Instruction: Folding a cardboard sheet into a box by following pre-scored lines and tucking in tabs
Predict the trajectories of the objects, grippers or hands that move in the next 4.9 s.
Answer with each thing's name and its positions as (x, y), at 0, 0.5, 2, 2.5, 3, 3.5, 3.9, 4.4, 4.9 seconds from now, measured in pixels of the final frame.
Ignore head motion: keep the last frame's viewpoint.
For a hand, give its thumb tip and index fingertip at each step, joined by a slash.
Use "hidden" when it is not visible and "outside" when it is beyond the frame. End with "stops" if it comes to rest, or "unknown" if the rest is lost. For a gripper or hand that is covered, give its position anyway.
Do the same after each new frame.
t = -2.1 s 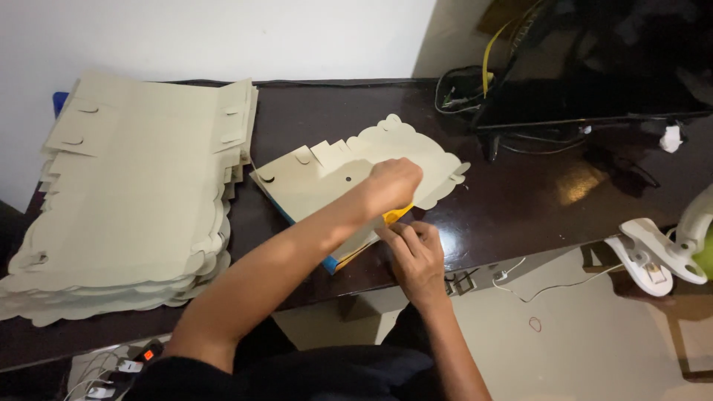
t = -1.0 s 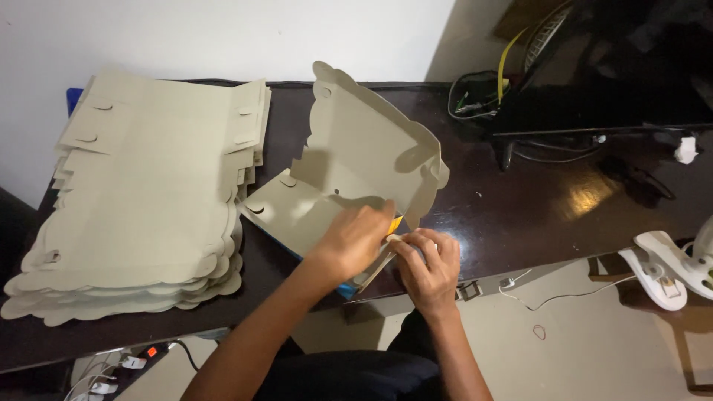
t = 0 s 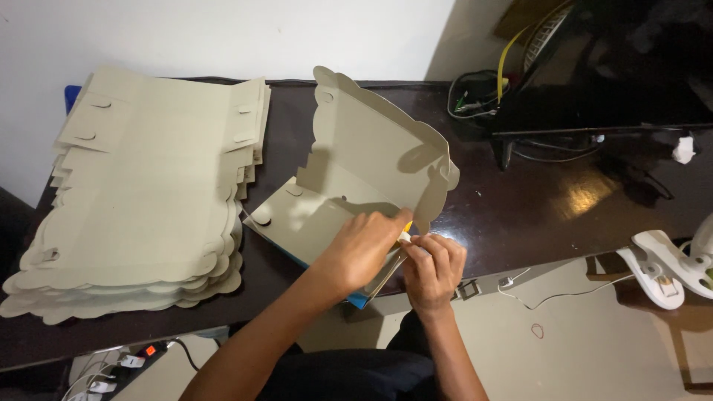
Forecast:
cardboard box with scalloped lid: (356, 192) (359, 193) (357, 193) (358, 192) (359, 192) (358, 193) (358, 192) (351, 191) (354, 166)
left hand: (381, 241)/(401, 225) (384, 243)/(401, 233) (391, 232)/(404, 236) (395, 232)/(403, 237) (409, 249)/(398, 241) (404, 237)/(400, 240) (391, 242)/(385, 230) (281, 221)/(248, 179) (316, 238)/(307, 202)
right hand: (408, 240)/(405, 244) (409, 238)/(405, 247) (416, 253)/(430, 250) (407, 256)/(425, 249) (409, 253)/(422, 247) (408, 257)/(422, 247) (371, 325)/(425, 276) (356, 298)/(409, 247) (405, 240)/(431, 186)

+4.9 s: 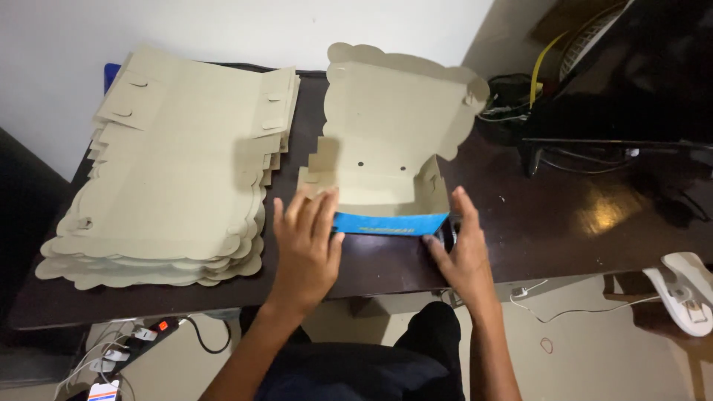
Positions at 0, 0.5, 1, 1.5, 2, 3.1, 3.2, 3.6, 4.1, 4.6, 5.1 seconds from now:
cardboard box with scalloped lid: (384, 162) (394, 157) (400, 165) (410, 163) (410, 163) (399, 165) (400, 166) (400, 166) (405, 163) (405, 167) (408, 160)
left hand: (341, 230)/(335, 194) (352, 231)/(360, 194) (326, 252)/(356, 212) (357, 244)/(390, 230) (401, 238)/(409, 214) (426, 229)/(427, 217) (429, 231)/(432, 221) (428, 223)/(432, 219) (392, 202)/(431, 202) (372, 199)/(378, 206) (405, 197)/(435, 181)
right hand: (428, 241)/(460, 188) (387, 227)/(396, 193) (391, 240)/(388, 237) (416, 243)/(412, 223) (427, 237)/(436, 222) (398, 267)/(412, 246) (403, 269)/(416, 248) (418, 263)/(422, 247) (414, 261)/(421, 239) (407, 261)/(416, 227) (403, 267)/(412, 235)

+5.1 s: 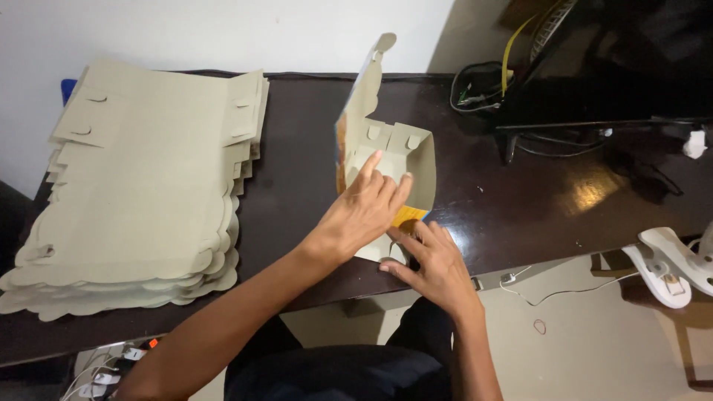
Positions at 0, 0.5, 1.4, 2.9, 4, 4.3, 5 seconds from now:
cardboard box with scalloped lid: (377, 159) (370, 165) (363, 164) (357, 170) (354, 168) (355, 169) (361, 167)
left hand: (378, 196)/(406, 179) (398, 224)/(416, 215) (401, 210)/(400, 220) (401, 227)/(422, 222) (397, 222)/(425, 215) (410, 243)/(428, 214) (409, 242)/(415, 226)
right hand: (380, 268)/(387, 235) (387, 262)/(399, 249) (397, 243)/(388, 235) (419, 237)/(406, 243) (420, 232)/(421, 240) (418, 232)/(425, 239) (409, 238)/(426, 230)

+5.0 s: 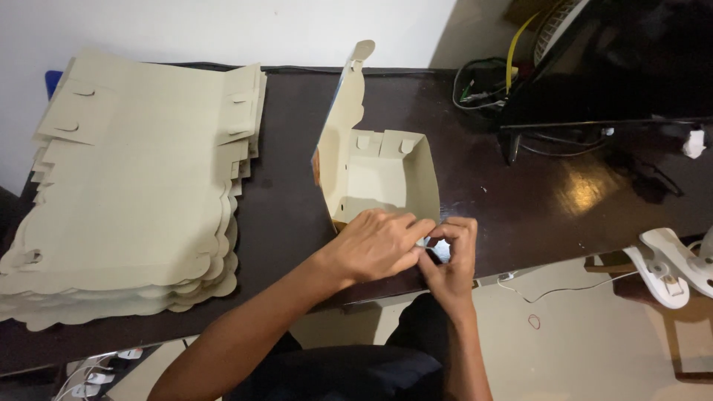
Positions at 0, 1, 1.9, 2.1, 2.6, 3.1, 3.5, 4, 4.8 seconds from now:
left hand: (418, 250)/(425, 233) (414, 243)/(424, 228) (417, 239)/(423, 235) (416, 236)/(424, 237) (415, 236)/(423, 238) (419, 238)/(417, 236) (418, 238)/(414, 237) (409, 238)/(414, 237) (408, 236)/(416, 240)
right hand: (416, 244)/(434, 237) (419, 242)/(433, 243) (419, 239)/(433, 240) (419, 241)/(435, 241) (420, 241)/(436, 241) (421, 241)/(440, 221) (423, 239)/(434, 223) (421, 240)/(434, 224) (414, 154)/(413, 139)

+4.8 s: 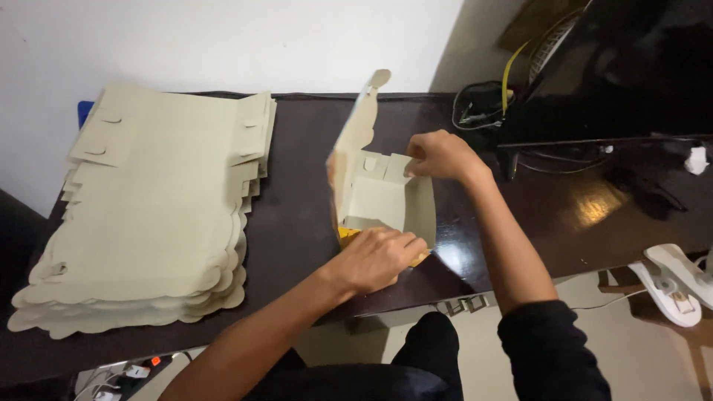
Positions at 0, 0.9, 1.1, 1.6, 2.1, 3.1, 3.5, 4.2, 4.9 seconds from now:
left hand: (407, 249)/(415, 254) (413, 251)/(415, 254) (416, 251)/(413, 253) (412, 246)/(422, 240) (417, 249)/(413, 232) (387, 232)/(387, 244) (408, 224)/(403, 231) (427, 223)/(419, 225) (433, 225)/(431, 228)
right hand: (413, 172)/(413, 158) (366, 164)/(378, 155) (372, 159)/(381, 153) (416, 232)/(408, 206) (423, 250)/(422, 238) (389, 251)/(394, 256) (389, 259)/(391, 263) (393, 260)/(394, 264) (401, 252)/(401, 263)

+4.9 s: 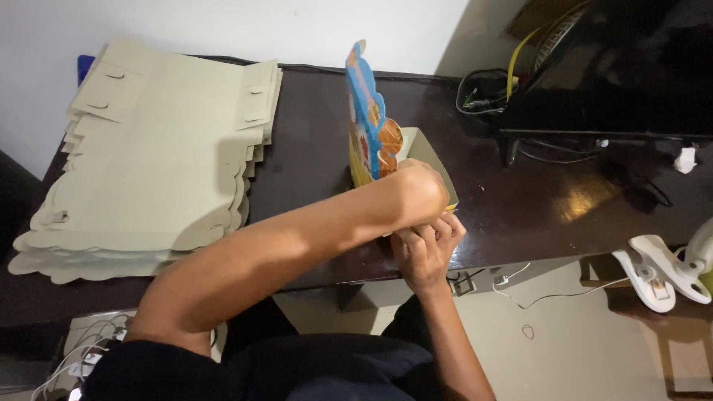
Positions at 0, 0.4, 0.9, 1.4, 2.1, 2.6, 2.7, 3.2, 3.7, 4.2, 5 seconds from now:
left hand: (432, 202)/(428, 205) (434, 203)/(427, 211) (472, 164)/(467, 156) (430, 211)/(418, 216) (420, 223)/(418, 231) (406, 233)/(410, 231) (406, 233)/(409, 231) (407, 221)/(411, 227) (407, 223)/(408, 235) (410, 229)/(410, 227) (377, 201)/(377, 202)
right hand: (401, 222)/(400, 232) (405, 223)/(406, 234) (409, 230)/(421, 234) (427, 231)/(432, 216) (412, 227)/(417, 223) (406, 226)/(418, 224) (406, 226)/(418, 225) (405, 225)/(419, 221) (405, 223)/(420, 214) (414, 219)/(426, 212) (443, 213)/(444, 201)

